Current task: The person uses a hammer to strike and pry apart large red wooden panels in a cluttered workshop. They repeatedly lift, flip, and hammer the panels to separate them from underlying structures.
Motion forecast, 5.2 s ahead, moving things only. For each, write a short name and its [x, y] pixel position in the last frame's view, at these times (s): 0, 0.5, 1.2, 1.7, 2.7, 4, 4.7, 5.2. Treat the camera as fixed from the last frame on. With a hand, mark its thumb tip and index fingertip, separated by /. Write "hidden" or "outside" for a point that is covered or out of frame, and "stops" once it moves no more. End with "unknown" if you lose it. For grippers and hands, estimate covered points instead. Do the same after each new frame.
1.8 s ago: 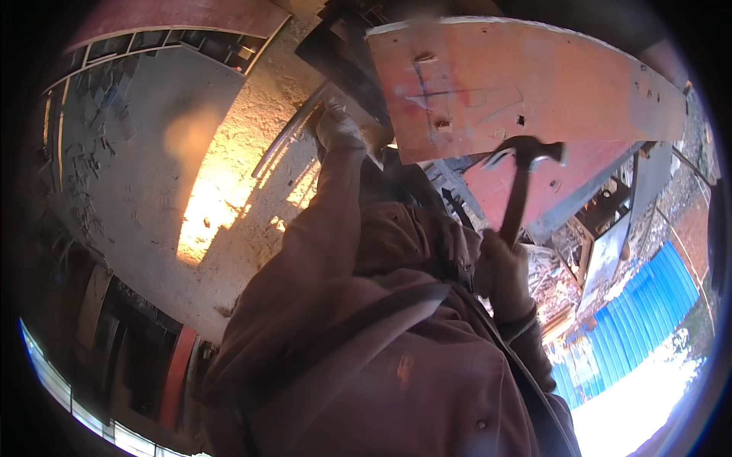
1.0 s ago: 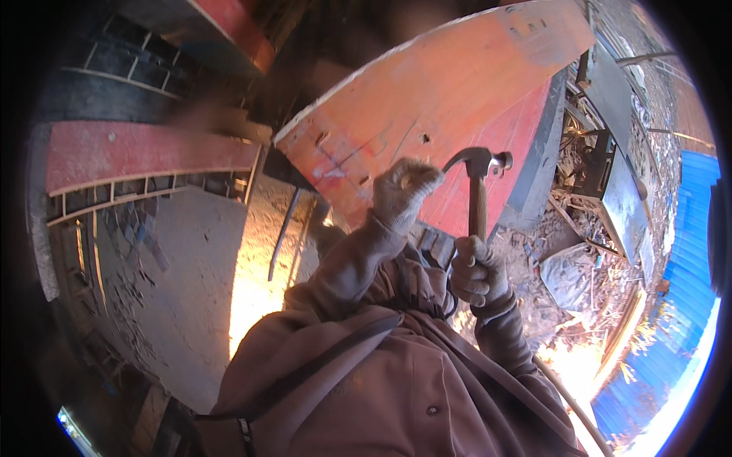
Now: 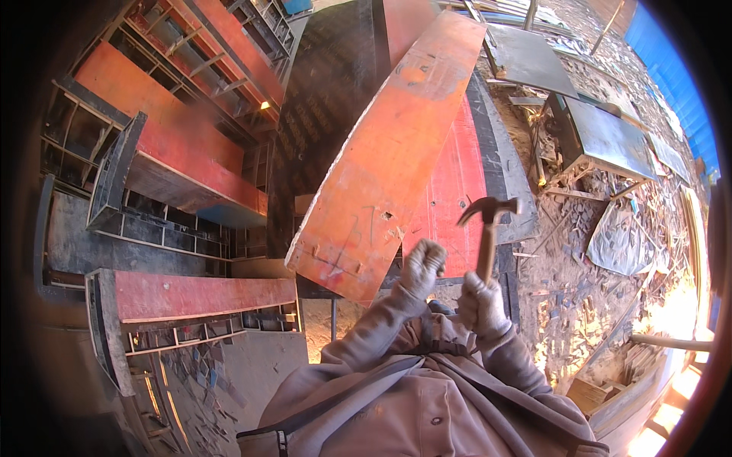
claw hammer with wooden handle: [487, 236] [552, 247] [474, 232] [399, 220] [390, 226] [355, 219] [378, 224] hidden
long orange-red wooden panel: [391, 154] [388, 152] [369, 245] [380, 226] [381, 234] [392, 228] [381, 231] [355, 234]
left hand: [442, 250]/[441, 256] [331, 273]/[335, 283] [262, 393]/[271, 395] [275, 312]/[261, 317] [319, 219]/[308, 228] [323, 225]/[307, 224] [330, 239]/[332, 254] [299, 210]/[302, 227]
right hand: [470, 273]/[472, 293] [532, 252]/[529, 262] [463, 254]/[462, 257] [430, 212]/[410, 208] [351, 182]/[361, 186] [308, 197]/[322, 201] [337, 216]/[345, 221] [314, 220]/[335, 219]

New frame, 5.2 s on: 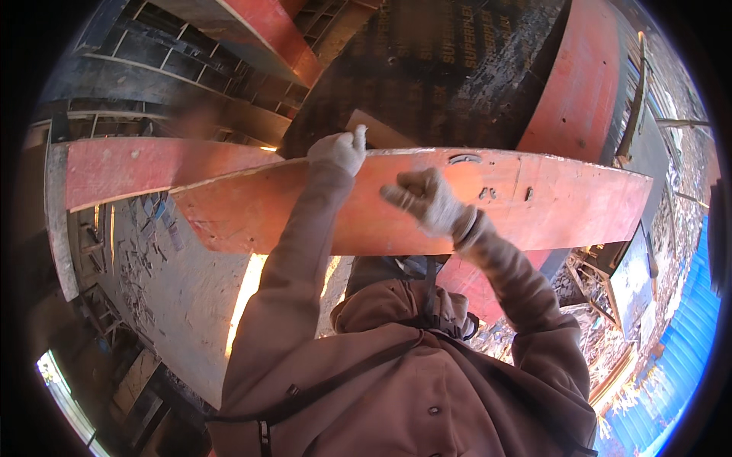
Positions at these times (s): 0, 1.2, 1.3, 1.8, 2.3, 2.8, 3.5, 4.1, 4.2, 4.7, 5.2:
claw hammer with wooden handle: hidden [449, 218] [469, 280] [517, 187] [526, 195] [518, 178] [525, 184] [512, 265] [525, 264] [528, 214] [520, 212]
long orange-red wooden panel: [406, 206] [443, 210] [453, 218] [433, 218] [446, 218] [447, 218] [451, 219] [443, 215] [443, 218] [451, 218] [445, 218]
left hand: [359, 128]/[348, 148] [369, 121]/[347, 108] [366, 121]/[343, 108] [373, 124]/[349, 112] [442, 132]/[420, 112] [443, 136]/[422, 118] [439, 134]/[422, 114] [426, 126]/[406, 107] [431, 129]/[410, 109] [438, 129]/[418, 111] [425, 134]/[408, 116]
right hand: [385, 191]/[410, 204] [388, 241]/[401, 252] [447, 313]/[460, 320] [532, 96]/[528, 115] [538, 132]/[534, 139] [521, 88]/[522, 110] [532, 99]/[529, 121] [552, 197]/[544, 216] [569, 232]/[559, 259] [574, 150]/[571, 167] [560, 159]/[552, 169]

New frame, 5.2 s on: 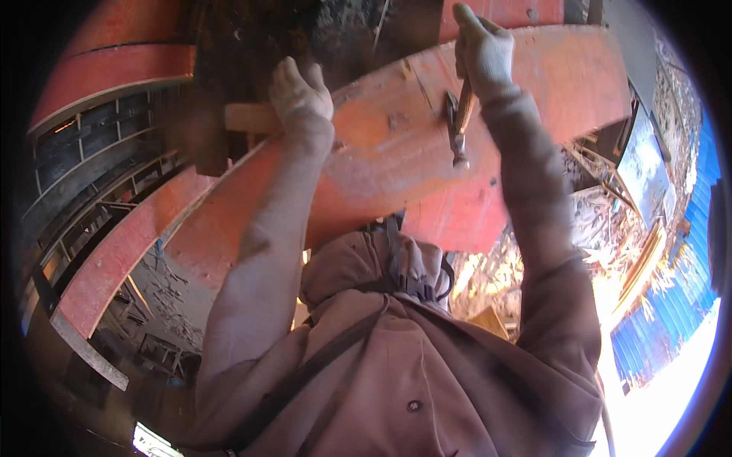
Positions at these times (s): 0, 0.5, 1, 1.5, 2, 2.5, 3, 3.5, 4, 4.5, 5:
claw hammer with wooden handle: [462, 117] [472, 153] [470, 140] [459, 129] [454, 127] [374, 221] [418, 184] [407, 173] [388, 151] [436, 205] [409, 173]
long orange-red wooden panel: [383, 146] [383, 143] [397, 148] [396, 138] [392, 144] [376, 147] [374, 157] [369, 160] [375, 153] stops
left hand: [317, 68]/[290, 60] [314, 61]/[287, 57] [321, 74]/[294, 64] [308, 72]/[286, 63] [301, 74]/[279, 68] [302, 76]/[276, 71] [309, 69]/[283, 63] [308, 72]/[285, 67] [304, 77]/[288, 69] [304, 72]/[286, 62] [308, 68]/[288, 59]
right hand: [495, 31]/[487, 47] [508, 76]/[509, 111] [521, 51]/[507, 67] [518, 61]/[510, 79] [501, 53]/[495, 72] [457, 157]/[447, 182] [406, 84]/[418, 111] [398, 105]/[407, 127] [350, 55]/[355, 75] [416, 166]/[404, 168] [424, 102]/[428, 131]

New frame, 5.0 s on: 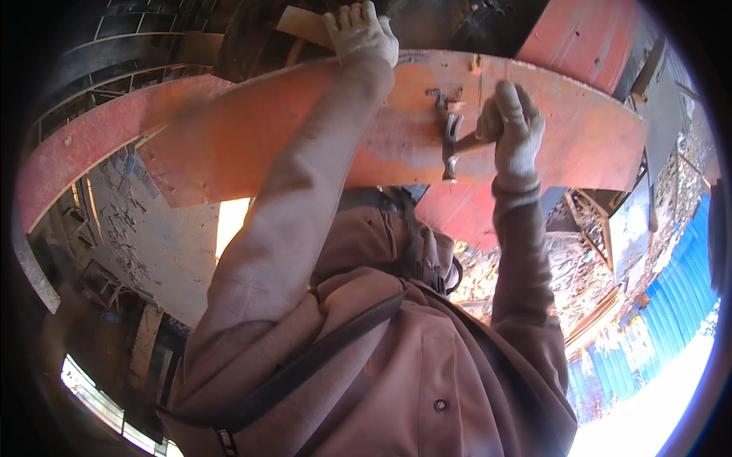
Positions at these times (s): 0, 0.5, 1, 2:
claw hammer with wooden handle: [464, 144] [441, 147] [441, 111] [438, 103]
long orange-red wooden panel: [409, 122] [399, 127] [377, 125] [374, 119]
left hand: [383, 15]/outside [376, 13]/outside [296, 40]/[275, 39] [303, 40]/[287, 38]
right hand: [507, 84]/[498, 113] [460, 50]/[467, 90] [443, 24]/[441, 41] outside/[424, 5]

